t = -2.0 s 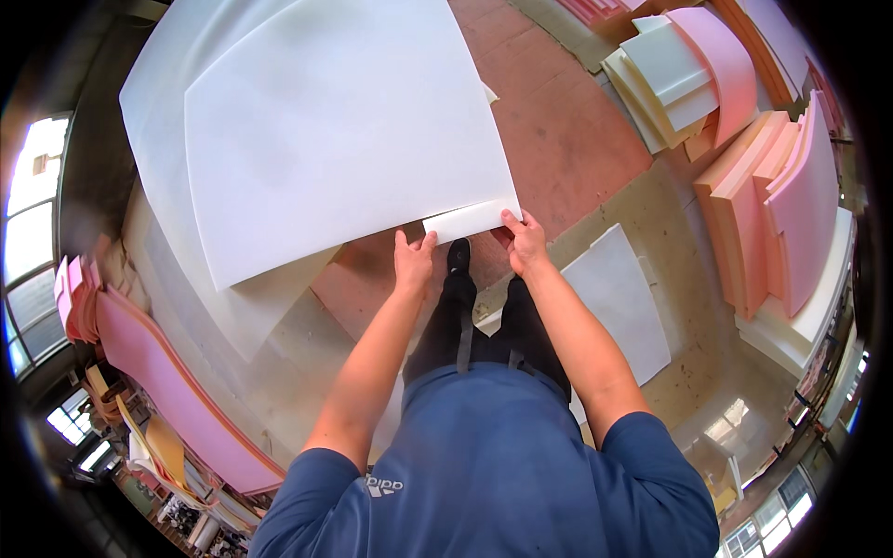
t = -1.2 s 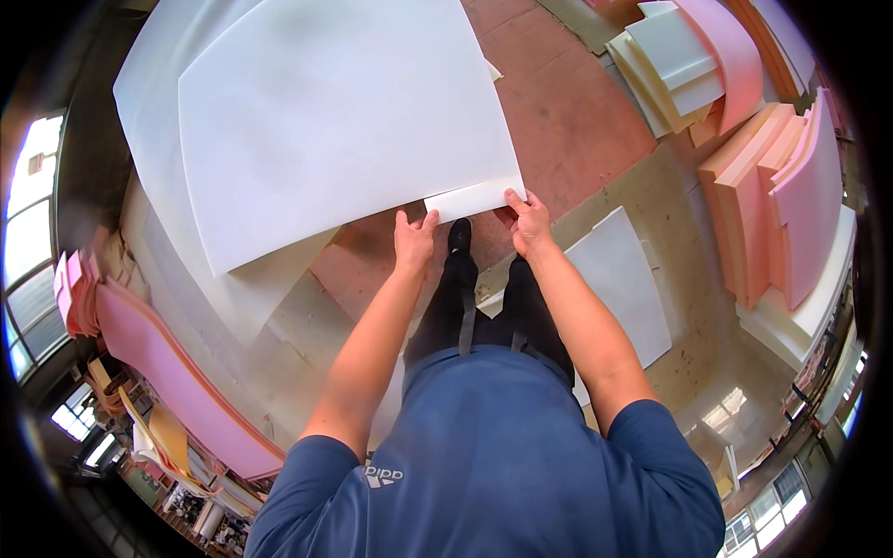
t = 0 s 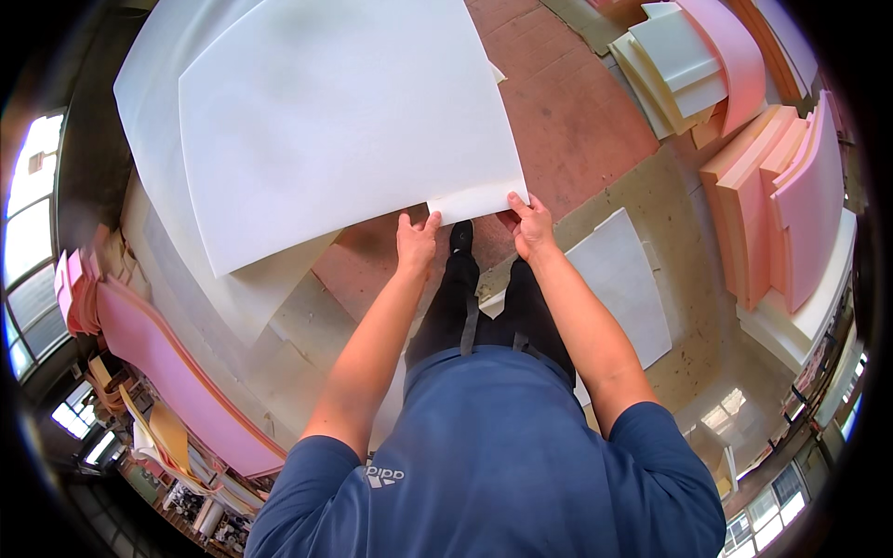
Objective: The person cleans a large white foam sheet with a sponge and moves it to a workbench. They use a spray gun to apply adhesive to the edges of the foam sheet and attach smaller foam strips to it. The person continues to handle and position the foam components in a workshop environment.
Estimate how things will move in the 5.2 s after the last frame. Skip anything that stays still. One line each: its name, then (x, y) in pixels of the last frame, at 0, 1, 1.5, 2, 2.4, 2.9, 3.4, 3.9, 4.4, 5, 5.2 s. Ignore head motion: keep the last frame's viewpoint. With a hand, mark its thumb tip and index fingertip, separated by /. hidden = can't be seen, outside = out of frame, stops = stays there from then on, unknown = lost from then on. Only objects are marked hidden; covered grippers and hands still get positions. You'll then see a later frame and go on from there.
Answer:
large white foam sheet: (342, 120) (339, 118) (325, 126) (319, 130) (324, 94) (329, 71) outside hidden hidden (737, 525) (727, 503)
small white foam strip: (477, 202) (482, 202) (487, 204) (487, 207) (487, 201) (470, 220) (378, 259) (814, 224) (727, 505) outside outside
left hand: (436, 215)/(405, 214) (381, 195)/(388, 200) (391, 196)/(394, 198) (398, 198)/(397, 200) (400, 196)/(391, 191) (329, 202)/(345, 197) (172, 240)/(185, 188) unknown
right hand: (511, 194)/(509, 187) (488, 207)/(494, 199) (464, 219)/(460, 215) (487, 199)/(481, 197) (524, 178)/(516, 174) (469, 68)/(479, 65) outside unknown

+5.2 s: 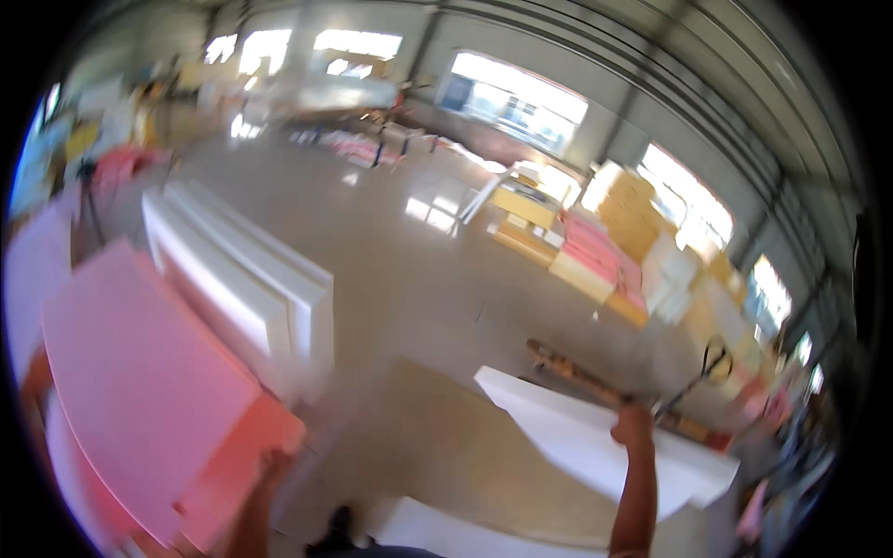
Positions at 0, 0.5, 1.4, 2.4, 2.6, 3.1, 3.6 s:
large white foam sheet: (597, 449) (511, 386) (409, 187) (305, 147) (290, 154) (275, 137) (266, 126)
small white foam strip: (716, 478) (620, 336) (472, 185) (282, 137) hidden hidden hidden
left hand: (279, 457)/(284, 454) (362, 333)/(355, 335) (388, 189)/(384, 169) (302, 154)/(295, 151) (284, 153)/(278, 150) (270, 133)/(264, 130) (261, 124)/(255, 123)
right hand: (620, 428)/(621, 423) (581, 376)/(588, 364) (438, 194)/(439, 184) (325, 146)/(321, 138) (322, 151)/(320, 147) (310, 142)/(308, 142) (295, 135)/(293, 137)

